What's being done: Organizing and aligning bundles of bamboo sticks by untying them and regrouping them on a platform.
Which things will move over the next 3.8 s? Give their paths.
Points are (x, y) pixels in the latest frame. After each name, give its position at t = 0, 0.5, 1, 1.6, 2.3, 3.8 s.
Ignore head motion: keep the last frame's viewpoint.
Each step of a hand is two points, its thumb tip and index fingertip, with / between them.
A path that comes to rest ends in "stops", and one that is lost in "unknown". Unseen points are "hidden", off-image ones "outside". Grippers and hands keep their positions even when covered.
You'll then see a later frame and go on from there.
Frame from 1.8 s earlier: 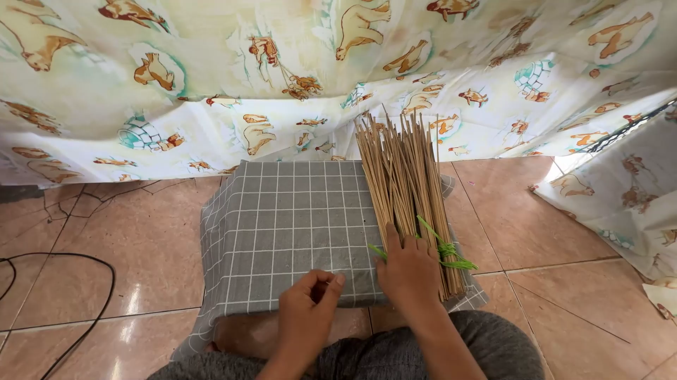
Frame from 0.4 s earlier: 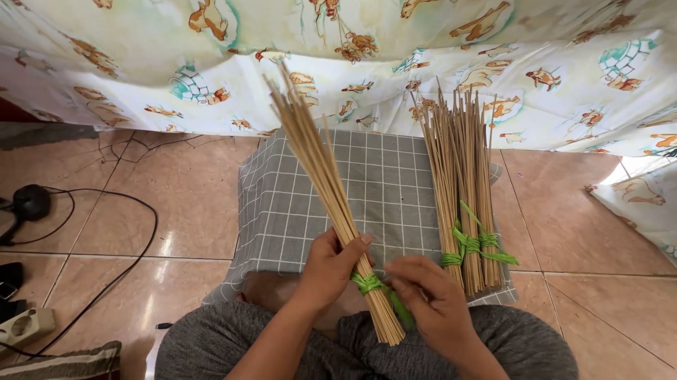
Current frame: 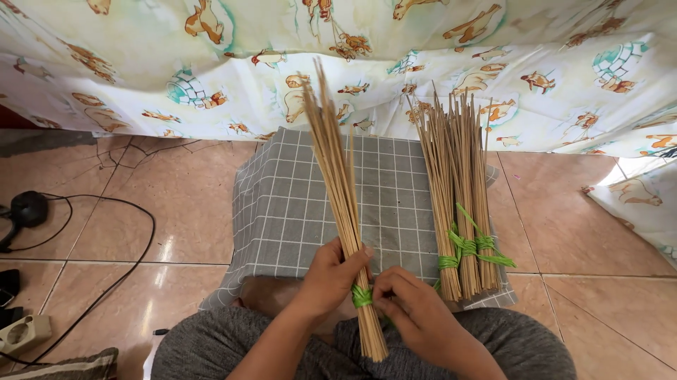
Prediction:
bundle of bamboo sticks: (345, 216) (348, 236) (284, 221) (219, 211) (270, 204) (331, 230)
green plastic tie: (362, 297) (371, 310) (355, 304) (358, 263) (373, 284) (406, 203)
left hand: (367, 254)/(369, 254) (359, 264)/(374, 253) (329, 241)/(325, 266) (322, 223)/(336, 238) (341, 232)/(358, 245) (342, 244)/(347, 252)
right hand: (382, 306)/(378, 303) (388, 305)/(386, 298) (435, 249)/(401, 244) (357, 343)/(358, 337) (354, 300)/(366, 276) (399, 208)/(416, 185)

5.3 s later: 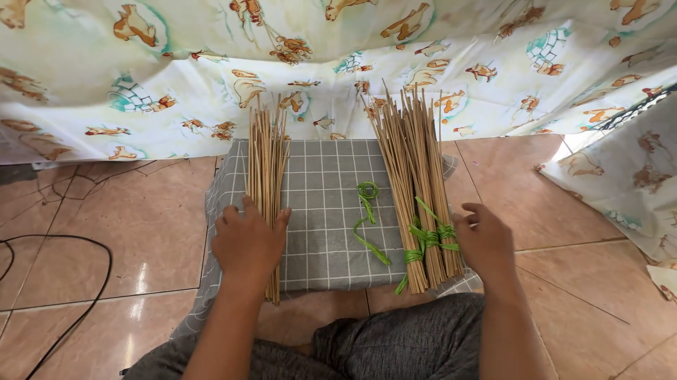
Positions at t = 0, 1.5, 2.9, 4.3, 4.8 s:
bundle of bamboo sticks: (266, 201) (264, 189) (242, 198) stops
bundle of bamboo sticks: (436, 186) (480, 182) (245, 219) (267, 227) (228, 219)
green plastic tie: (447, 232) (479, 239) (311, 308) (316, 314) (308, 316)
left hand: (285, 214)/(243, 200) (298, 244)/(286, 214) (292, 229)/(293, 221) (288, 223)/(300, 240) (283, 256)/(300, 245)
right hand: (456, 220)/(464, 211) (488, 229)/(497, 198) (340, 308)/(338, 309) (333, 337)/(354, 339) (420, 217)/(368, 236)

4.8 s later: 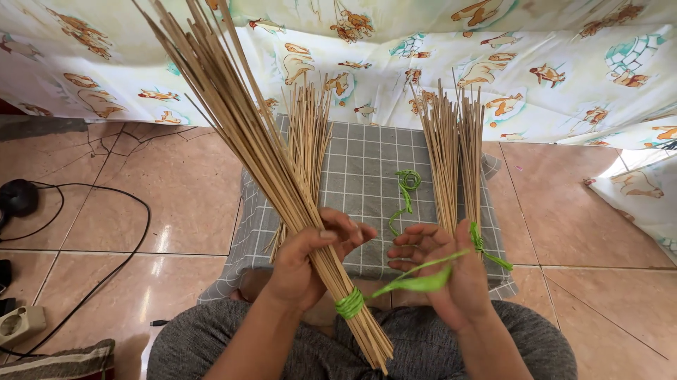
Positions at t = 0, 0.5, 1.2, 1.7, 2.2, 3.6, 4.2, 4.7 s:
bundle of bamboo sticks: (284, 192) (287, 192) (306, 195) (249, 201) (291, 211) (335, 192) (339, 180) (334, 179)
green plastic tie: (352, 303) (345, 298) (372, 308) (385, 293) (415, 209) (413, 189) stops
green plastic tie: (477, 243) (477, 243) (477, 243) (477, 243) (477, 243) (477, 243) (477, 243) (465, 237)
left hand: (328, 238)/(348, 229) (323, 237)/(323, 251) (353, 236)/(379, 224) (289, 208)/(293, 216) (305, 205)/(310, 223) (334, 184)/(309, 177) (349, 223)/(308, 177) (354, 222)/(318, 182)
right hand: (471, 217)/(410, 229) (385, 276)/(390, 288) (363, 300)/(344, 300) (367, 306)/(370, 297) (404, 214)/(431, 184) (391, 246)/(402, 216) (400, 249)/(392, 228) (470, 226)/(483, 207)

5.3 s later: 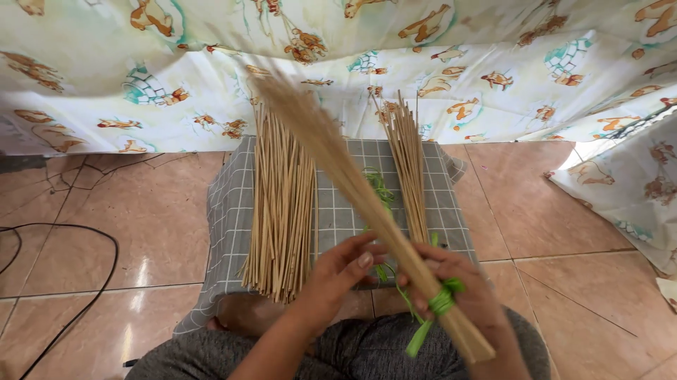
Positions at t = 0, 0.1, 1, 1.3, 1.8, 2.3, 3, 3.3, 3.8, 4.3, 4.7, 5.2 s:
bundle of bamboo sticks: (376, 216) (329, 214) (262, 206) (260, 208) (275, 221) (241, 212) (226, 197) (234, 210) (209, 206) (203, 207) (313, 230) (292, 196)
green plastic tie: (441, 302) (418, 315) (330, 299) (327, 297) (326, 301) (285, 296) (317, 289) (336, 298) (351, 303) (390, 230) (363, 222) (363, 222)
left hand: (371, 260)/(379, 235) (367, 264)/(384, 233) (305, 223)/(310, 218) (300, 221)/(305, 219) (302, 226)/(305, 225) (259, 206)/(273, 212) (289, 227)/(296, 219) (299, 230)/(309, 231) (279, 224)/(286, 224) (242, 218)/(251, 210) (334, 229)/(331, 242) (295, 194)/(288, 191)
right hand: (431, 267)/(403, 245) (408, 273)/(367, 254) (354, 302)/(356, 300) (345, 309)/(346, 302) (350, 308)/(338, 300) (379, 264)/(368, 274) (372, 341)/(371, 323) (422, 253)/(405, 248) (333, 315)/(333, 302) (371, 236)/(389, 211) (374, 253)/(388, 217) (372, 252)/(384, 220)

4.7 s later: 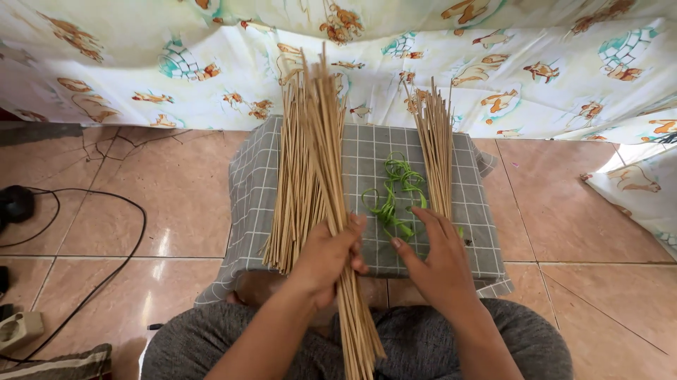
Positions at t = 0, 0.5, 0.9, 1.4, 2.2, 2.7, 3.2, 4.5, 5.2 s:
bundle of bamboo sticks: (337, 216) (317, 181) (317, 186) (318, 184) (322, 182) (322, 182) hidden hidden hidden
bundle of bamboo sticks: (439, 190) (439, 190) (439, 190) (439, 190) (467, 196) (418, 190) (338, 211) (288, 177) (305, 196)
green plastic tie: (461, 234) (461, 234) (461, 234) (466, 243) (473, 255) (440, 280) (380, 305) (361, 281) (349, 286)
left hand: (360, 216)/(355, 230) (321, 179)/(313, 175) (317, 186)/(291, 153) (344, 185)/(304, 152) (347, 214)/(325, 187) (365, 231)/(373, 211) (370, 244)/(378, 235) (349, 224)/(350, 220) (342, 216)/(345, 224)
right hand: (398, 244)/(414, 209) (396, 243)/(410, 212) (392, 246)/(406, 213) (414, 236)/(430, 207) (479, 232)/(483, 208) (443, 256)/(423, 224) (381, 265)/(362, 257) (383, 292)/(376, 284) (371, 296)/(362, 288)

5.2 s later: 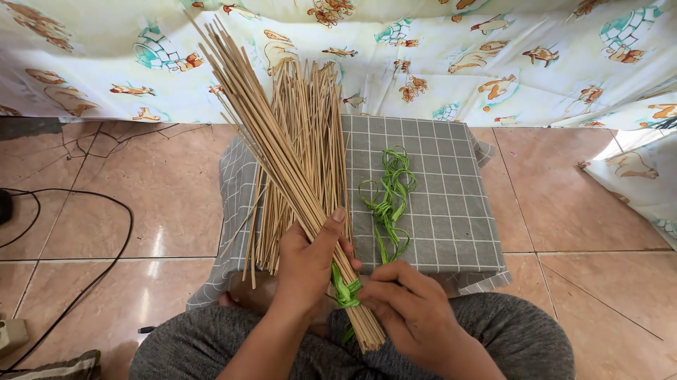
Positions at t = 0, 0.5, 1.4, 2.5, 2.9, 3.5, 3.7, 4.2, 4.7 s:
bundle of bamboo sticks: (297, 195) (310, 192) (168, 192) (290, 220) (321, 205) (320, 176) (319, 178) (319, 177) (324, 182)
green plastic tie: (348, 292) (338, 309) (335, 259) (468, 195) (439, 206) (431, 208) stops
left hand: (338, 215)/(342, 223) (341, 225)/(345, 220) (279, 206)/(286, 200) (313, 219)/(324, 224) (337, 207)/(316, 200) (313, 186)/(291, 161) (327, 186)/(293, 164) (340, 199)/(310, 169) (314, 193)/(272, 173)
right hand: (371, 302)/(363, 293) (373, 337)/(398, 340) outside/(382, 358) (446, 193)/(463, 180) (422, 210)/(440, 192) (413, 212)/(429, 196) (413, 214)/(429, 198) (413, 219)/(427, 200) (412, 220)/(425, 199)

